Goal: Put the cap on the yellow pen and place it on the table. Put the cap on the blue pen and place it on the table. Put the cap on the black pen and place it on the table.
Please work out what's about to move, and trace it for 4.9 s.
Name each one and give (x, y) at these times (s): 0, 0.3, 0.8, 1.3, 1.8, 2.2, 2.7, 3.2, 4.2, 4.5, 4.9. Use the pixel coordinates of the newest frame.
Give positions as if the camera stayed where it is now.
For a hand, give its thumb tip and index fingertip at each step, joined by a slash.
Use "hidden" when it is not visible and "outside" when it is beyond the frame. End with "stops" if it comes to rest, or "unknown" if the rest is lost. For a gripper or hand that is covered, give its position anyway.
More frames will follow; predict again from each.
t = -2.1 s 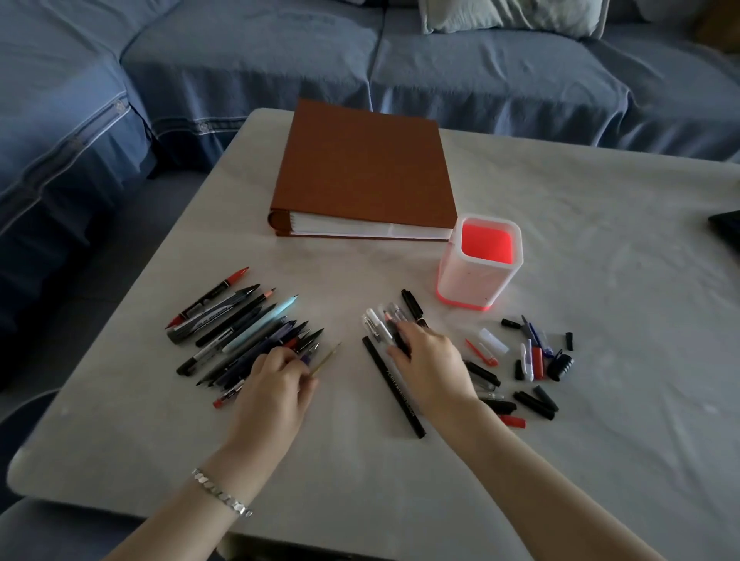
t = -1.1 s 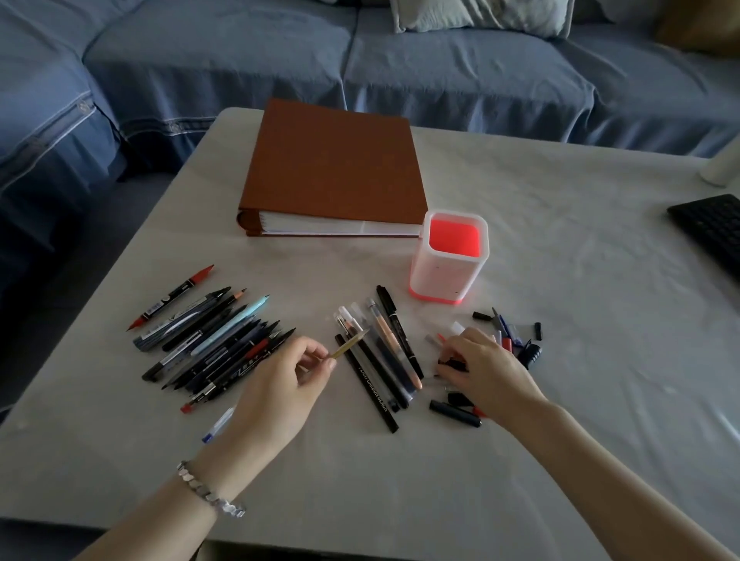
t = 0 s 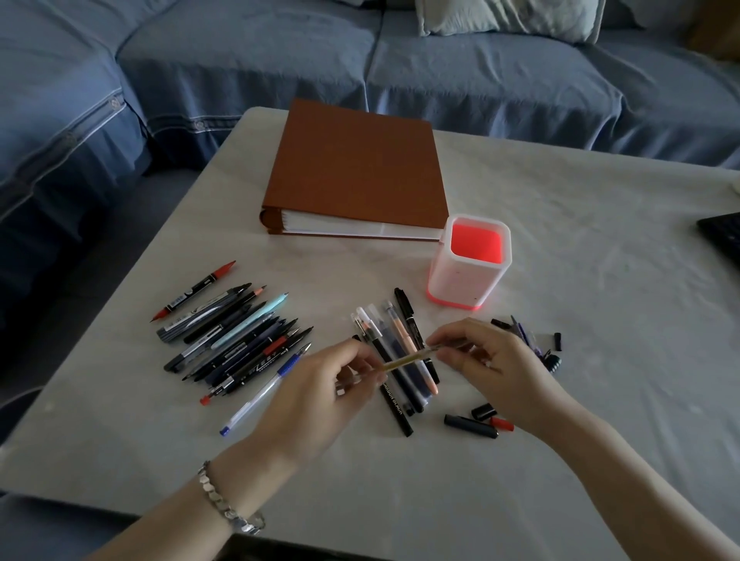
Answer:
yellow pen: (377, 371) (389, 381) (370, 375) (412, 332) (406, 342) stops
clear pen with blue grip: (266, 390) (266, 390) (266, 390) (275, 384) (329, 370) (349, 363) (358, 358) (367, 368) (377, 386) (425, 374) (382, 332)
black twin-tip marker: (269, 360) (269, 360) (269, 360) (269, 360) (269, 360) (269, 360) (269, 360) (269, 360) (269, 360) (269, 360) (251, 355)
clear pen cap: (449, 346) (423, 372) (416, 354) (405, 293) (386, 309) (386, 309) (386, 309) (386, 309) (386, 309) (386, 309) hidden
blue pen cap: (519, 330) (519, 330) (519, 330) (519, 330) (523, 331) (526, 332) (495, 328) (464, 337) (434, 346) (422, 314) (367, 308)
left hand: (385, 375)/(388, 374) (390, 385)/(397, 386) (363, 374)/(369, 384) (283, 381)/(289, 376) (343, 358)/(348, 345) (361, 349)/(368, 333) (370, 355)/(385, 341) (382, 368)/(399, 355) (386, 384)/(393, 384) (319, 369)/(314, 361) (266, 394)/(267, 376)
right hand: (430, 350)/(422, 346) (408, 371)/(394, 371) (385, 366)/(382, 366) (410, 326)/(405, 330) (483, 319)/(477, 319) (529, 327)/(528, 341) (467, 328)/(461, 316) (449, 340)/(448, 312) (423, 358)/(416, 331) (416, 332)/(407, 327) (390, 332)/(380, 328)

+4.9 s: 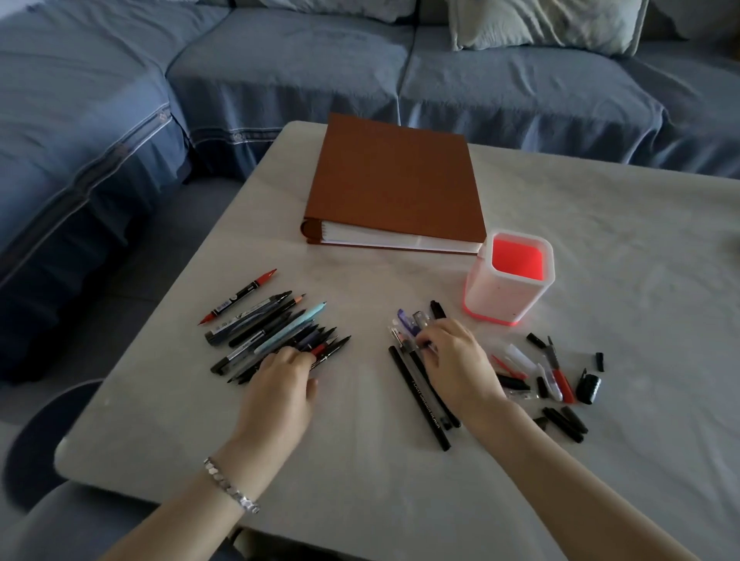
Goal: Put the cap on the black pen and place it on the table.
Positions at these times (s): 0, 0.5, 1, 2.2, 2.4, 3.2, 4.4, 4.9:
clear pen with blue grip: (423, 346) (432, 359) stops
black twin-tip marker: (310, 365) (348, 376) (415, 366) (477, 392) (466, 402) (433, 366) (472, 382) (453, 398)
black marker cap: (512, 383) (504, 380) (512, 355) (502, 391) (491, 403) (377, 363) (406, 389) (403, 395)
small black cap: (542, 387) (542, 387) (542, 387) (542, 387) (542, 387) (543, 380) (515, 371) (487, 398)
left hand: (304, 401)/(306, 383) (342, 396)/(343, 380) (401, 366)/(407, 350) (450, 396)/(473, 381) (455, 404)/(475, 404) (413, 367)/(415, 362) (445, 395)/(435, 390) (441, 400)/(432, 406)
right hand: (427, 345)/(417, 341) (503, 364)/(499, 363) (497, 352)/(484, 344) (480, 390)/(469, 379) (464, 401)/(461, 397) (546, 380)/(551, 399) (522, 365)/(518, 357) (495, 391)/(492, 393)

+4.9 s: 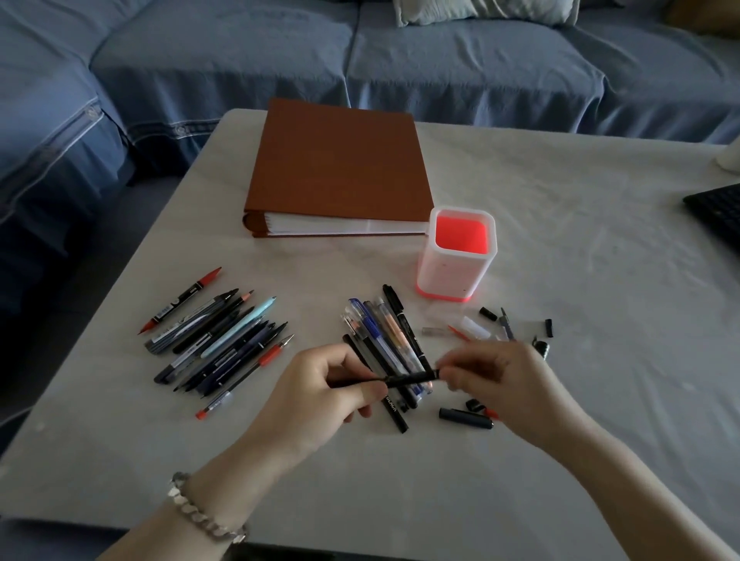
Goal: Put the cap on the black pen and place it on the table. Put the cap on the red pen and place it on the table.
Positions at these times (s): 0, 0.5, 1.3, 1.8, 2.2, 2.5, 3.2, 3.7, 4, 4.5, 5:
black twin-tip marker: (382, 382) (409, 318) (393, 333) stops
clear pen with red grip: (244, 377) (249, 371) (326, 369) (349, 375) (359, 377) (363, 385) (382, 360) (346, 360) (363, 375) stops
black twin-tip marker: (245, 359) (245, 359) (245, 359) (245, 359) (245, 359) (245, 359) (245, 359) (229, 371) (259, 364) (348, 365) (376, 367)
black marker cap: (342, 383) (385, 287) (374, 307) stops
clear cap with red clip: (459, 333) (460, 334) (460, 336) (446, 333) (432, 340) (418, 360) (403, 304) (333, 334) stops
left hand: (384, 384)/(375, 390) (263, 388)/(263, 367) (338, 365)/(348, 351) (367, 371)/(381, 360) (380, 379)/(398, 366) (380, 389)/(386, 386) (286, 355)/(290, 336) (256, 391)/(255, 377) (292, 360)/(291, 347) (353, 353)/(357, 341) (362, 361)/(367, 344)
right hand: (437, 368)/(431, 371) (425, 346)/(420, 337) (459, 328)/(470, 329) (464, 323)/(446, 330) (444, 328)/(424, 335) (425, 347)/(407, 351) (385, 324)/(371, 339) (342, 347)/(327, 310) (386, 346)/(382, 328) (515, 341)/(517, 342) (503, 313)/(498, 309)

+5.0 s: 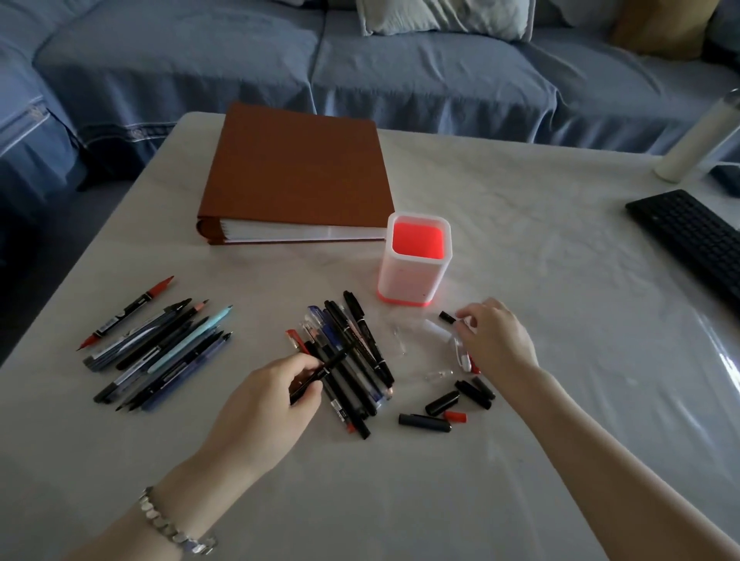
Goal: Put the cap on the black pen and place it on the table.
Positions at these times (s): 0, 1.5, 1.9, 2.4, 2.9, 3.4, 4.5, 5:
black twin-tip marker: (312, 377) (149, 346) (201, 355) (250, 361) (291, 357) (324, 371) (287, 356) (279, 355)
small black cap: (447, 318) (361, 351) (372, 357) (358, 393) (433, 380) (441, 389) stops
small black cap: (502, 329) (502, 329) (502, 329) (502, 329) (502, 329) (510, 325) (392, 373) (389, 373)
left hand: (318, 370)/(325, 351) (279, 318)/(284, 320) (309, 345)/(310, 337) (319, 363)/(314, 359) (307, 349)/(297, 357) (329, 363)/(328, 364) (311, 352)/(315, 356) (309, 351)/(308, 355)
right hand: (462, 316)/(458, 313) (366, 356)/(358, 344) (362, 363)/(352, 346) (357, 392)/(346, 414) (425, 378)/(417, 366) (506, 322)/(508, 324) (379, 384)/(381, 367) (378, 385)/(381, 370)

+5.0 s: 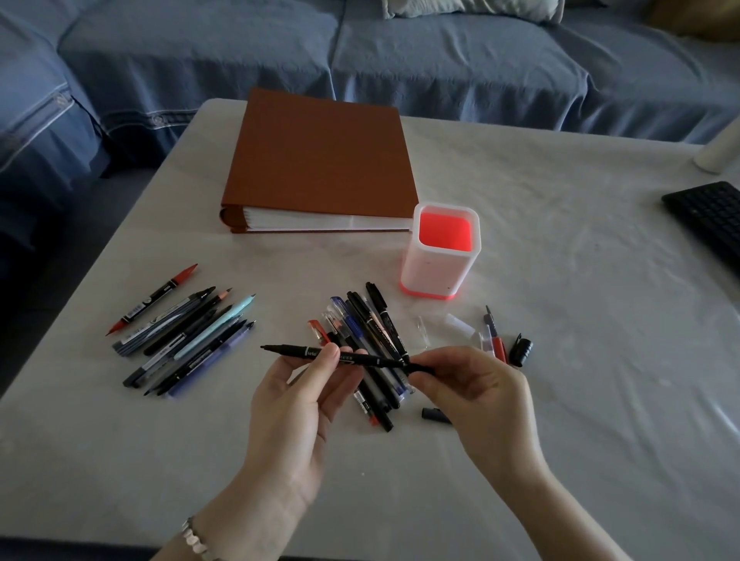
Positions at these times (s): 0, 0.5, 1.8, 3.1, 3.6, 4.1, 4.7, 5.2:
black twin-tip marker: (341, 357) (349, 367) (328, 395) (357, 416) (356, 419) (372, 418) (380, 426) (382, 414)
small black cap: (420, 369) (415, 376) hidden hidden hidden (324, 428) (334, 425) hidden
black marker cap: hidden hidden (461, 410) (492, 368) (473, 354) (454, 373) (418, 408) (413, 391)
small red cap: (484, 415) (484, 415) (484, 415) (471, 371) hidden hidden (460, 351) (460, 351)
left hand: (336, 344)/(335, 348) (354, 356)/(346, 356) (337, 381)/(346, 389) (360, 403)/(365, 425) (366, 408)/(379, 404) (377, 410)/(393, 400) (392, 426)/(402, 401) (382, 401)/(392, 412)
right hand: (406, 381)/(411, 366) (406, 383)/(404, 368) (454, 393)/(447, 385) (462, 365)/(475, 372) (463, 356)/(452, 356) (438, 377)/(428, 367) (406, 409)/(388, 390) (395, 401)/(395, 383)

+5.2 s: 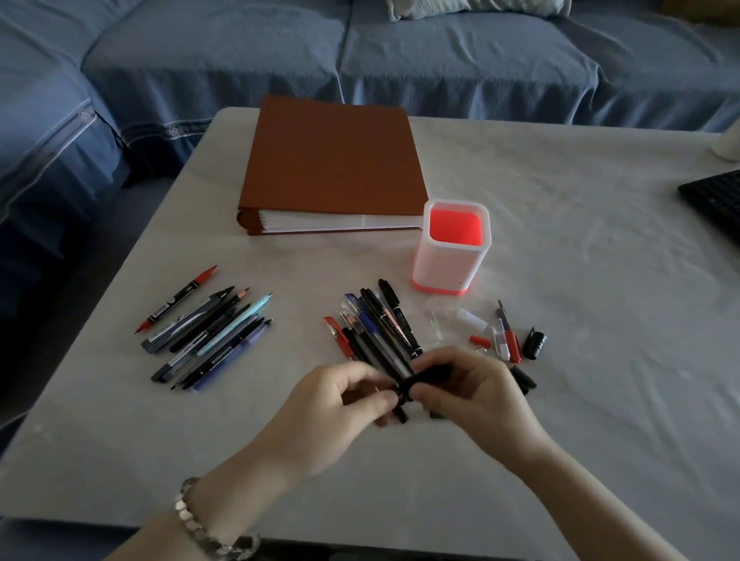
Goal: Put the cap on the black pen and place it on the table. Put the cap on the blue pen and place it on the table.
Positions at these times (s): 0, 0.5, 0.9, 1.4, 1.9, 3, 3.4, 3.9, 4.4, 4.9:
black twin-tip marker: (397, 392) (373, 346) (337, 369) (358, 388) stops
gray-blue pen: (231, 355) (231, 355) (240, 354) (303, 363) (321, 372) (343, 376) (338, 374) (360, 361) (374, 377) (351, 403)
black marker cap: (427, 377) (367, 313) (329, 345) stops
frosted pen cap: (472, 319) (472, 319) (472, 319) (472, 319) (472, 319) (472, 319) (461, 320) (447, 338) (432, 359) (382, 388)
left hand: (396, 389)/(406, 399) (269, 367)/(277, 352) (237, 379)/(236, 364) (314, 362)/(317, 353) (332, 367)/(343, 362) (351, 374)/(361, 375) (352, 369)/(363, 368) (375, 373)/(390, 349) (381, 385)/(397, 363) (363, 394)/(371, 409)
right hand: (409, 390)/(409, 371) (362, 323)/(363, 328) (341, 352)/(330, 311) (471, 325)/(465, 319) (425, 318)/(432, 329) (468, 328)/(474, 321) (450, 315)/(450, 313) (440, 351)/(444, 342) (430, 362)/(423, 342) (388, 384)/(379, 372)

